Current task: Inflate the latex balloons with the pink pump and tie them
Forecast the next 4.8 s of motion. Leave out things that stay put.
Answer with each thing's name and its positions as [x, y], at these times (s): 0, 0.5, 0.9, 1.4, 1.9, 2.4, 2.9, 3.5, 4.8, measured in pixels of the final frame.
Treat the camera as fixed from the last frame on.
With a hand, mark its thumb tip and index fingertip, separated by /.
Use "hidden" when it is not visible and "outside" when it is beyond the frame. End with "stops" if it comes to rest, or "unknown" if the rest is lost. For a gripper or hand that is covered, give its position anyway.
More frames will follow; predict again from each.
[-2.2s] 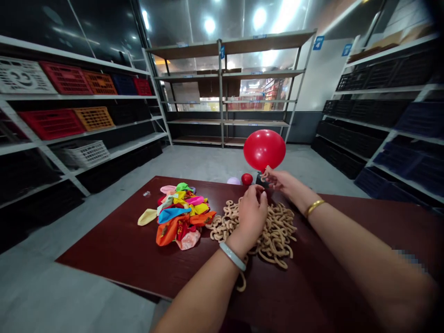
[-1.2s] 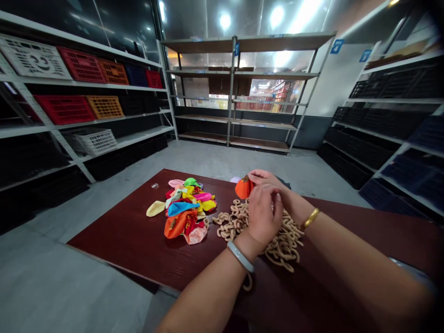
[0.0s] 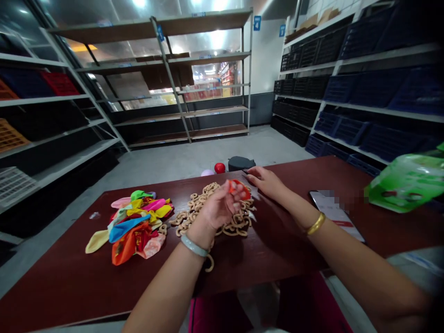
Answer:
orange latex balloon: [239, 191] [204, 179] [194, 182] [195, 184] [200, 185] [196, 184] [191, 188] [200, 185] [180, 180]
pink hand pump: [253, 179] [270, 180] [243, 194] [243, 196] stops
left hand: [230, 183]/[234, 188] [203, 174]/[208, 176] [191, 177]/[196, 178] [195, 176]/[203, 178] [212, 177]/[219, 180] [202, 174]/[211, 177] [198, 175]/[206, 177] [212, 176]/[217, 179] [184, 172]/[191, 172]
right hand: [250, 177]/[249, 174] [263, 186]/[267, 174] [232, 198]/[236, 184] [236, 202]/[239, 190] [235, 200]/[237, 187] [235, 200]/[236, 187] [233, 203]/[235, 189] stops

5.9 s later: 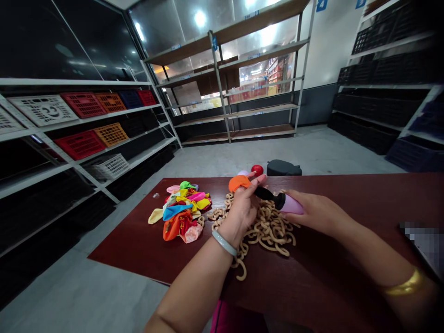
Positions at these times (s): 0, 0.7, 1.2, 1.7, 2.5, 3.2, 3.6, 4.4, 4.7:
orange latex balloon: [239, 183] [232, 194] [184, 173] [213, 182] [182, 180] [189, 176] [198, 179] [172, 179] [198, 179]
pink hand pump: [296, 206] [289, 209] [292, 212] [285, 217] [294, 219] [288, 218] [290, 216] [288, 212] [291, 215]
left hand: [259, 180]/[257, 173] [251, 176]/[257, 181] [204, 167]/[211, 182] [235, 178]/[244, 196] [208, 169]/[217, 184] [215, 168]/[221, 186] [229, 173]/[232, 191] [204, 167]/[208, 183] [227, 172]/[234, 190]
right hand: [284, 214]/[280, 195] [277, 215]/[276, 196] [281, 221]/[276, 202] [274, 224]/[268, 204] [281, 230]/[269, 211] [278, 228]/[268, 210] [281, 222]/[277, 204] [278, 216]/[278, 199] [277, 218]/[278, 201]

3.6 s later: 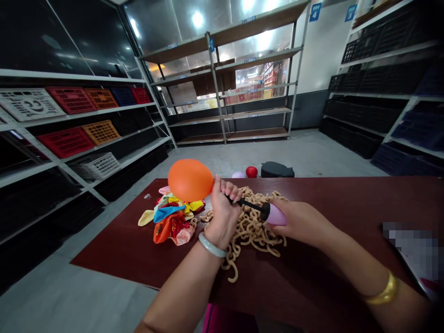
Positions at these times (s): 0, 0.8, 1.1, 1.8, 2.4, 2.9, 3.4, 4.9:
orange latex balloon: [190, 180] [163, 180] [190, 180] [163, 177] [204, 185] [161, 181] [206, 182] [166, 177]
left hand: [221, 174]/[224, 192] [197, 168]/[201, 185] [220, 174]/[226, 192] [199, 168]/[203, 184] [241, 181]/[248, 199] [199, 168]/[201, 185] [244, 181]/[247, 198] [209, 169]/[210, 186]

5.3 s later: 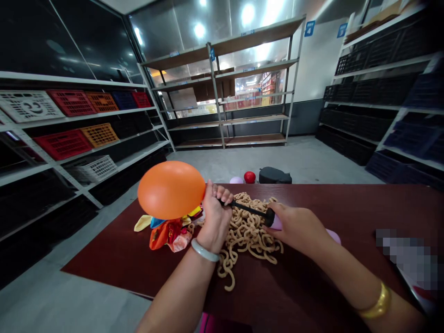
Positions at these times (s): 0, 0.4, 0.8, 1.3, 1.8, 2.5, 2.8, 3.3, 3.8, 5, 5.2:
orange latex balloon: [171, 190] [197, 189] [152, 182] [197, 192] [160, 180] [195, 188] [171, 183] [187, 184] [189, 178] [172, 176] [147, 185]
left hand: [213, 179]/[216, 195] [238, 186]/[243, 204] [198, 174]/[200, 189] [237, 188]/[242, 205] [204, 175]/[206, 191] [239, 187]/[244, 206] [215, 177]/[217, 193] [228, 184]/[230, 199] [227, 182]/[228, 197] [216, 177]/[217, 193] [198, 174]/[198, 189]

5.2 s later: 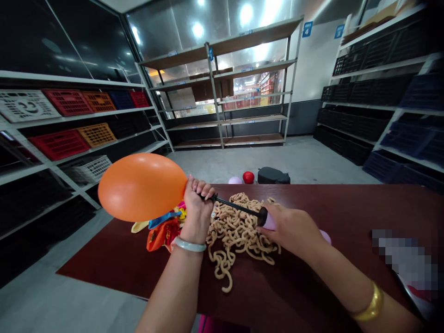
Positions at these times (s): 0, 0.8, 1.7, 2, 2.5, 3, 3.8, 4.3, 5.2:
orange latex balloon: [143, 187] [193, 183] [184, 190] [174, 177] [165, 193] [188, 186] [181, 187] [189, 181] [185, 190]
left hand: [195, 176]/[196, 190] [233, 187]/[236, 204] [236, 190]/[241, 206] [219, 181]/[220, 198] [213, 181]/[215, 197] [231, 186]/[234, 203] [228, 186]/[230, 202] [227, 183]/[229, 199] [235, 188]/[240, 206]
right hand: [262, 225]/[265, 206] [258, 228]/[261, 214] [258, 228]/[261, 212] [256, 229]/[259, 213] [263, 226]/[266, 208] [258, 230]/[261, 214] [262, 226]/[264, 209] [258, 228]/[263, 216] [260, 228]/[262, 210]

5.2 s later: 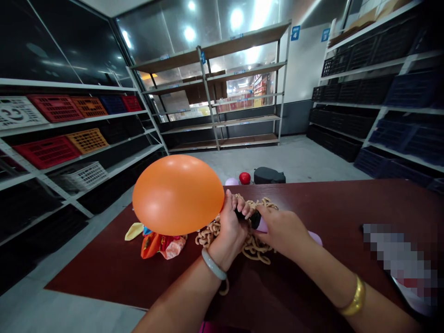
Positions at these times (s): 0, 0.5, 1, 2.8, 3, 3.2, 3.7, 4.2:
orange latex balloon: [178, 194] [176, 187] [150, 197] hidden [266, 164] [286, 156] [259, 149] [210, 143]
pink hand pump: [269, 225] [264, 226] [277, 223] [329, 230] [329, 230] [329, 230] [329, 230] hidden
left hand: [229, 190]/[235, 207] [222, 187]/[223, 203] [202, 183]/[204, 199] unknown

